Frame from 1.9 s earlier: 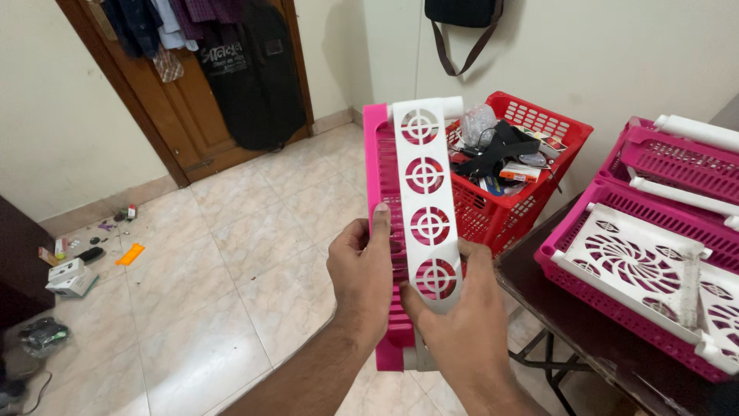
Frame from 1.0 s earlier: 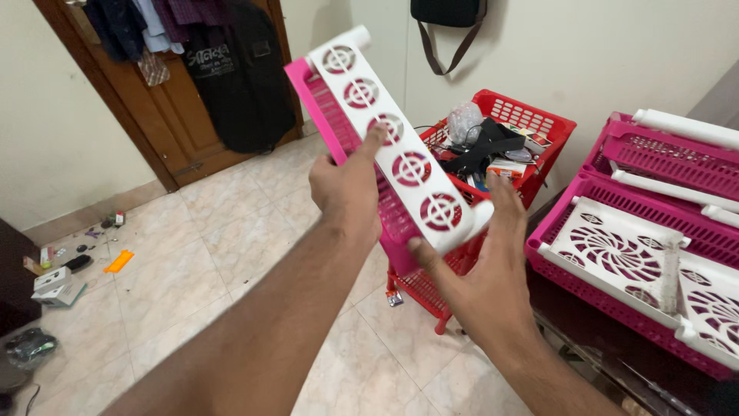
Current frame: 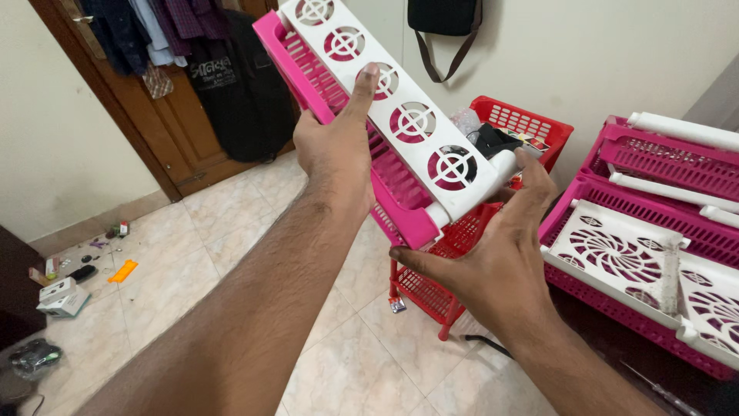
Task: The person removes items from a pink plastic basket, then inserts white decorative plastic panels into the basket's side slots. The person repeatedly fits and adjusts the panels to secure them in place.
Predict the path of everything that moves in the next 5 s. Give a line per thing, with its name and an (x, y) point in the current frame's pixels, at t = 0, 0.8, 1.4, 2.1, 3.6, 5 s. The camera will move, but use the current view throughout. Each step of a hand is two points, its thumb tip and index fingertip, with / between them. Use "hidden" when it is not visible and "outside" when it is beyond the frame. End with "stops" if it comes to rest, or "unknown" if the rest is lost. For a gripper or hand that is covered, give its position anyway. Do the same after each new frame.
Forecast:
pink perforated plastic basket: (381, 168) (375, 166) (370, 168) (407, 156) (401, 172) (387, 156)
narrow white panel with five circles: (379, 82) (371, 74) (360, 78) (325, 91) (323, 110) (325, 113)
left hand: (369, 74)/(349, 92) (355, 66)/(345, 78) (339, 65)/(332, 88) (271, 86)/(343, 91) (294, 96)/(341, 107) (373, 111)/(285, 129)
right hand: (397, 254)/(525, 150) (455, 190)/(506, 146) (420, 205)/(493, 148) (360, 263)/(489, 104) (380, 249)/(465, 113) (474, 145)/(390, 192)

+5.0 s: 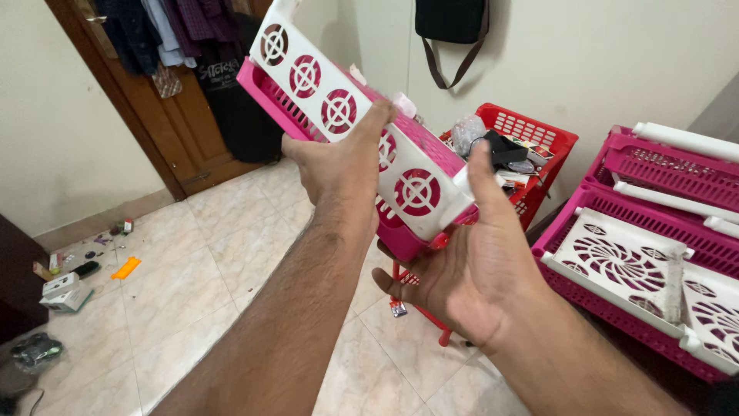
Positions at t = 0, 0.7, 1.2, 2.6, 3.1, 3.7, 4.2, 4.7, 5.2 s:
pink perforated plastic basket: (398, 156) (396, 146) (386, 139) (401, 311) (356, 257) (354, 316) (338, 325) (336, 330) (330, 329)
narrow white panel with five circles: (339, 112) (332, 111) (345, 107) (434, 281) (351, 294) (331, 314) (317, 340) (310, 352) (302, 350)
left hand: (387, 111)/(298, 128) (381, 113)/(302, 123) (392, 123)/(297, 118) (456, 211)/(362, 176) (428, 241)/(370, 127) (383, 328)/(386, 197) (376, 357)/(385, 231) (375, 361)/(377, 284) (376, 366)/(378, 302)
right hand: (486, 146)/(400, 191) (459, 145)/(387, 182) (464, 176)/(401, 227) (390, 253)/(451, 212) (384, 291)/(425, 226) (404, 347)/(415, 223) (403, 376)/(406, 245) (393, 392)/(404, 254) (390, 384)/(408, 257)

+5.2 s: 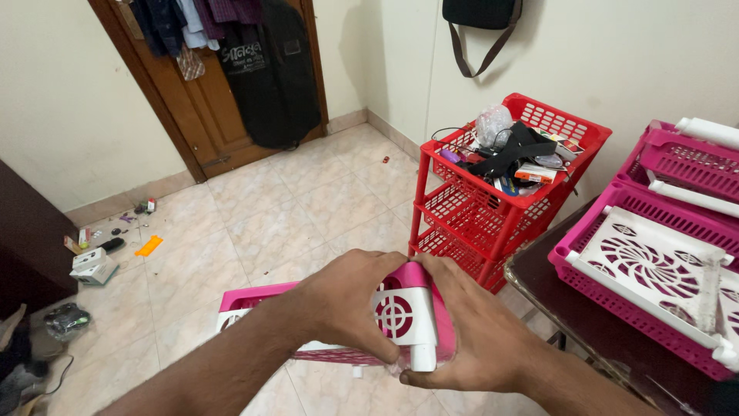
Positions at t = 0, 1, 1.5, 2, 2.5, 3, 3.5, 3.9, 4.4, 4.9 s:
pink perforated plastic basket: (346, 321) (363, 274) (365, 249) (358, 203) (370, 233) (387, 243) (396, 255) (398, 242) (396, 243) (380, 239)
narrow white panel with five circles: (318, 341) (313, 350) (384, 313) (472, 252) hidden hidden hidden hidden hidden hidden
wide white panel with swirl cutout: (648, 267) (648, 267) (648, 267) (648, 267) (648, 267) (648, 267) (648, 267) (649, 266) (661, 254) (680, 209)
left hand: (392, 362)/(396, 297) (232, 266)/(253, 312) (284, 294)/(297, 301) (372, 278)/(350, 252) (310, 245)/(318, 262) (352, 291)/(350, 288) (367, 303)/(363, 296) (370, 292)/(369, 289) (368, 289)/(364, 283) (355, 280)/(357, 279)
right hand: (405, 379)/(428, 252) (438, 403)/(439, 281) (469, 317)/(529, 244) (417, 252)/(433, 271) (478, 290)/(490, 277) (602, 307)/(632, 292) (635, 297)/(613, 318) (676, 321)/(655, 317) (684, 290)/(676, 290) (705, 269)/(731, 263)

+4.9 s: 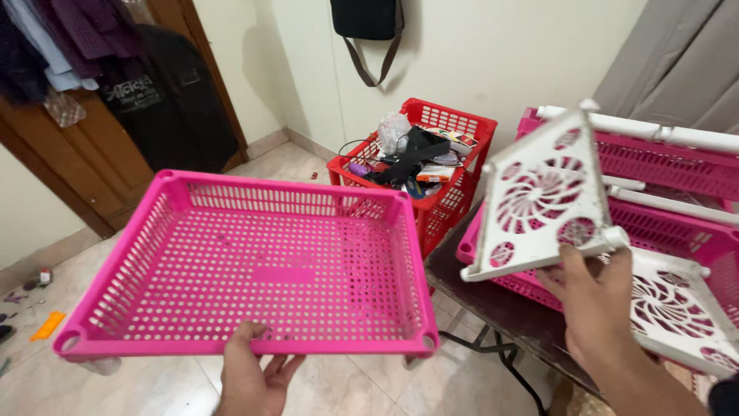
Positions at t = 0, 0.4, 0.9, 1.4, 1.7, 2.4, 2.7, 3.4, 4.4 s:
pink perforated plastic basket: (283, 275) (237, 244) (180, 219) (176, 223) (173, 219) (171, 198) (168, 199) (175, 204) (204, 220)
wide white panel with swirl cutout: (540, 194) (433, 184) (373, 156) (358, 148) (357, 144) (351, 101) (350, 98) (343, 102) (398, 185)
left hand: (258, 327)/(264, 323) (219, 295)/(223, 289) (171, 279)/(172, 271) (161, 285)/(161, 277) (161, 282)/(161, 275) (157, 244)/(166, 245) (151, 243)/(163, 242) (157, 255)/(168, 255) (148, 283)/(167, 276)
right hand: (565, 246)/(585, 236) (471, 247)/(487, 217) (418, 231)/(433, 197) (406, 223)/(419, 185) (395, 223)/(411, 192) (382, 165)/(413, 119) (387, 162)/(415, 110) (367, 182)/(401, 134) (474, 191)/(451, 196)

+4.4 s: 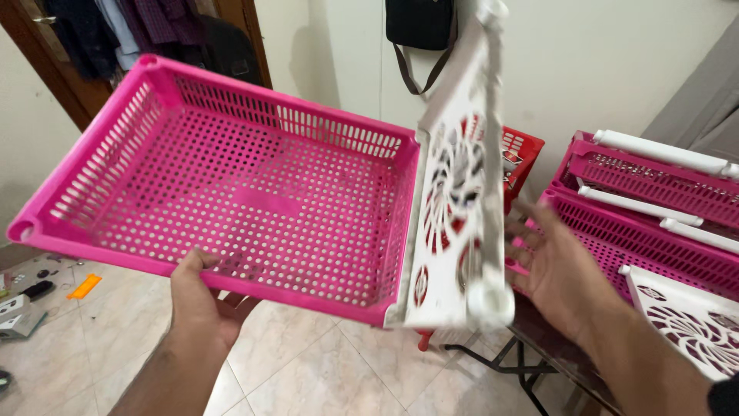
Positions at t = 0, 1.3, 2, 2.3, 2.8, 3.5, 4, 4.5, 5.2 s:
pink perforated plastic basket: (267, 202) (279, 116) (317, 109) (316, 109) (320, 120) (240, 181) (281, 239) (318, 222) (352, 254)
narrow white panel with five circles: hidden hidden hidden hidden hidden hidden (444, 281) (478, 271) hidden
wide white panel with swirl cutout: (453, 191) (388, 336) (368, 365) (343, 372) (341, 379) (419, 221) (432, 131) (479, 120) (465, 107)
left hand: (213, 254)/(227, 250) (163, 137)/(189, 118) (191, 107)/(218, 99) (190, 96)/(216, 88) (193, 110)/(218, 95) (188, 204)/(183, 200) (273, 256)/(254, 291) (332, 313)/(306, 301) (174, 266)/(232, 307)
right hand: (539, 204)/(507, 208) (444, 226)/(443, 202) (453, 271)/(453, 247) (435, 289)/(429, 255) (429, 293)/(430, 268) (466, 347)/(462, 346) (400, 251)/(364, 275) (419, 241)/(406, 250) (474, 230)/(459, 246)

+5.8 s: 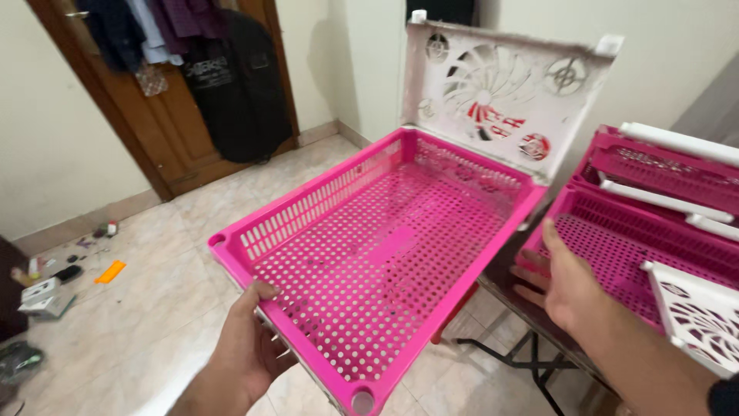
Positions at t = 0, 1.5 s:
pink perforated plastic basket: (390, 245) (369, 248)
wide white panel with swirl cutout: (484, 96) (434, 110)
wide white panel with swirl cutout: (710, 329) (720, 260)
left hand: (273, 290)/(293, 298) (269, 309)/(268, 303)
right hand: (554, 226)/(537, 241) (709, 332)/(698, 323)

